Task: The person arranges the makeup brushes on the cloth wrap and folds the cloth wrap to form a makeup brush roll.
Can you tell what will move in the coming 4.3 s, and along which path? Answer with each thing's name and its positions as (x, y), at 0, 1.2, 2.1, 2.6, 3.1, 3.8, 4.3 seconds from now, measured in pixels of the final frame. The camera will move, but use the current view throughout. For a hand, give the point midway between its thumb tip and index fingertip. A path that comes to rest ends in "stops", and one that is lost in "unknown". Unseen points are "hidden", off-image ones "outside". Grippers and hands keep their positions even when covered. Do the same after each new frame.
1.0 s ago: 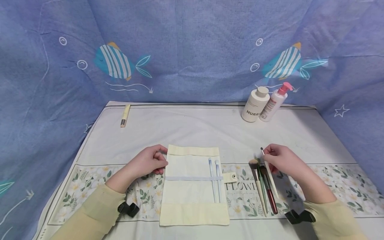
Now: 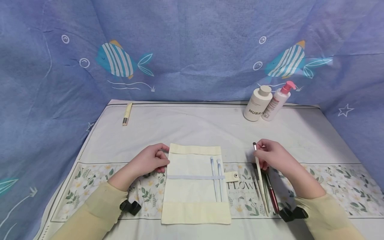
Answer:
slim cream-handled makeup brush: (259, 170) (238, 163) (224, 161) (216, 158) (214, 154) (210, 160) (209, 165)
right hand: (256, 153) (237, 148) (224, 145) (219, 142) (219, 139) (213, 146) (211, 151)

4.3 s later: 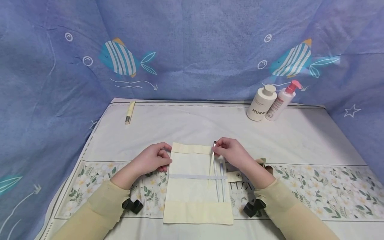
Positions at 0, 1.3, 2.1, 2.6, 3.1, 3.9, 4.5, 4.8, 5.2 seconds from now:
slim cream-handled makeup brush: (211, 165) (210, 174) (209, 177) stops
right hand: (214, 151) (212, 158) (211, 163) (209, 164) (209, 160) (222, 151) (237, 151) (245, 155) (252, 158)

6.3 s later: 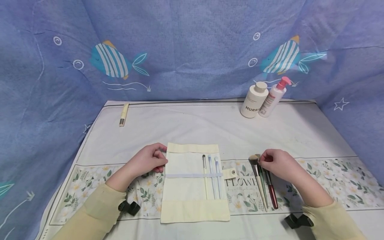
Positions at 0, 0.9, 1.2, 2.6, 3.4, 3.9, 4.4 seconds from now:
green makeup brush: (264, 183) (264, 179) (263, 174) (260, 165) (253, 163) (249, 161) (244, 160)
right hand: (261, 165) (262, 165) (260, 159) (256, 149) (250, 145) (246, 144) (243, 144)

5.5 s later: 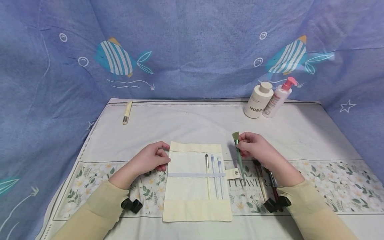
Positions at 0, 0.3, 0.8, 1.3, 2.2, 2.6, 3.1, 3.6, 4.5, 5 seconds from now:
green makeup brush: (240, 159) (237, 158) (233, 157) (230, 156) (220, 154) (215, 155) (210, 154) (207, 152) (207, 152) (205, 155)
right hand: (239, 145) (235, 145) (232, 144) (229, 142) (220, 140) (216, 141) (213, 141) stops

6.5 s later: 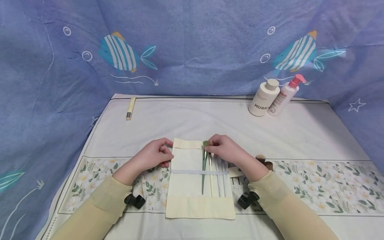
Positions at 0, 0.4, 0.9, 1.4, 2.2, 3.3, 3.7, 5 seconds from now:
right hand: (209, 150) (209, 152) (208, 153) (208, 155) (206, 150) (239, 144) (252, 147) (274, 171)

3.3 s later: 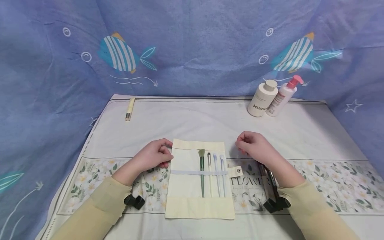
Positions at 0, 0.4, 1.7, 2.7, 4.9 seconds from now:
red-handled makeup brush: (274, 186) (274, 186) (274, 186) (274, 187) (265, 171)
right hand: (238, 145) (251, 147) (273, 171) (273, 179) (262, 161)

